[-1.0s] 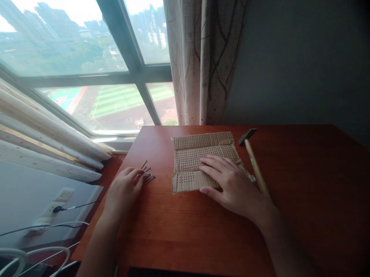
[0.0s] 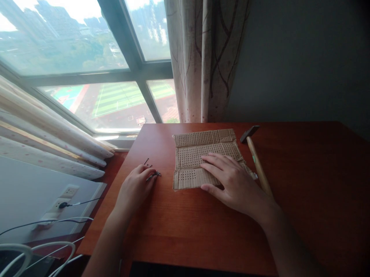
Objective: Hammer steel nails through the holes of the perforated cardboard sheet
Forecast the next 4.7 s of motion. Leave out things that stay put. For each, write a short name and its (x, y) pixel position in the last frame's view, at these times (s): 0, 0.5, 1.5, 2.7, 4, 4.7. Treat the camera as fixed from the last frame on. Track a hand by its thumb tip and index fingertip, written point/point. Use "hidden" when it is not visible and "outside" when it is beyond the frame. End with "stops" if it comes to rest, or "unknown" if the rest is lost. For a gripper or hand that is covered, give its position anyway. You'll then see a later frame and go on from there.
left hand: (155, 175)/(156, 174) (151, 172)/(149, 175) (151, 171)/(152, 164) (166, 185)/(155, 168) (168, 186)/(160, 169) (154, 181)/(154, 165)

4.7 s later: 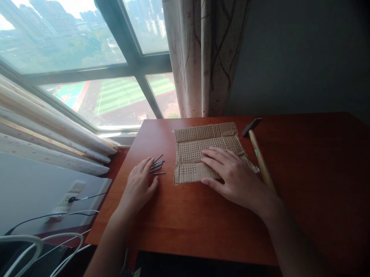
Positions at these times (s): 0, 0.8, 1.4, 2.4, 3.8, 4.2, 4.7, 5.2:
left hand: (156, 176)/(155, 160) (157, 166)/(158, 158) (164, 161)/(161, 151) (164, 151)/(161, 144) (158, 165)/(157, 160) (150, 170)/(147, 165) (146, 172)/(140, 169) (148, 169)/(141, 164)

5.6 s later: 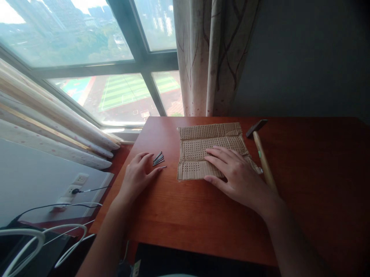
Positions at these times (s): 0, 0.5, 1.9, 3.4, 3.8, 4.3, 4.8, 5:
steel nail: hidden hidden hidden hidden (163, 162) (171, 154) (183, 143) (183, 140)
left hand: (160, 167)/(154, 155) (160, 161)/(158, 158) (159, 159)/(160, 153) (159, 163)/(159, 163) (161, 163)/(161, 163) (164, 167)/(164, 169) (183, 144)/(182, 140) (184, 141)/(182, 137)
right hand: (207, 175)/(204, 159) (207, 175)/(204, 159) (208, 174)/(203, 158) (256, 143)/(262, 139) (253, 148)/(255, 151) (262, 136)/(263, 130) (209, 166)/(206, 150) (208, 178)/(199, 162)

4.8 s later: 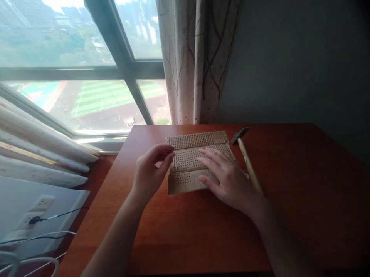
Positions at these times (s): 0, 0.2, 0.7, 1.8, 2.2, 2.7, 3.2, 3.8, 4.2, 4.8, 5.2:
perforated cardboard sheet: (201, 160) (201, 162) (200, 161) (207, 152) stops
steel nail: (173, 155) (172, 151) (172, 156) (177, 157) (192, 168) (192, 168) (195, 169) (195, 169) (196, 169) stops
left hand: (173, 156)/(172, 151) (174, 152)/(172, 148) (174, 156)/(173, 155) (179, 157)/(175, 156) (193, 168)/(191, 169) (191, 169)/(190, 168) (193, 171)/(193, 170) (193, 170)/(193, 170) (194, 171)/(194, 170) stops
right hand: (201, 177)/(197, 160) (200, 189)/(190, 173) (224, 159)/(220, 145) (234, 150)/(233, 140) (234, 151)/(234, 140) (235, 150)/(234, 140) (234, 151)/(234, 140) (234, 152)/(233, 141) (234, 152)/(233, 141) (245, 145)/(245, 139) (238, 154)/(242, 157)

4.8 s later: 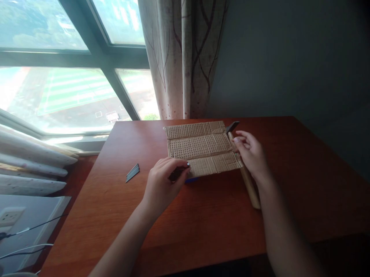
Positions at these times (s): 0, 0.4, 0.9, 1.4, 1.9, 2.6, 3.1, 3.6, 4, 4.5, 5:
wooden-handled hammer: (240, 157) (240, 158) (259, 153) (241, 169) (239, 169) (238, 173) (239, 174) (237, 176) (233, 178) (239, 178) (278, 153)
right hand: (235, 139)/(235, 133) (228, 148)/(232, 151) (251, 144)/(246, 154) (228, 164)/(235, 174) (226, 164)/(234, 173) (225, 168)/(234, 178) (226, 170)/(233, 178) (224, 173)/(230, 181) (223, 173)/(228, 181) (229, 169)/(231, 179) (264, 146)/(259, 155)

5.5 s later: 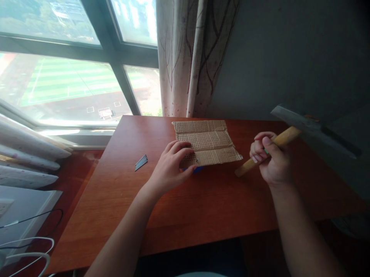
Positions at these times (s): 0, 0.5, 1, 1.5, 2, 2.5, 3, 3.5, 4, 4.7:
wooden-handled hammer: (276, 143) (280, 144) (284, 147) (287, 149) (287, 149) (287, 149) (290, 150) (293, 152) stops
steel nail: hidden hidden hidden hidden hidden (145, 164) (185, 150) (196, 154) stops
left hand: (194, 165)/(196, 155) (195, 165)/(196, 153) (166, 146)/(165, 136) (147, 155)/(145, 154) (142, 165)/(140, 166) (146, 165)/(143, 168) (186, 152)/(182, 150) (193, 154)/(194, 152) (194, 155)/(194, 154) (193, 157)/(193, 155)
right hand: (264, 138)/(258, 143) (269, 134)/(266, 150) (270, 136)/(267, 153) (272, 139)/(270, 155) (271, 140)/(270, 155) (271, 140)/(271, 156) (274, 141)/(273, 157) stops

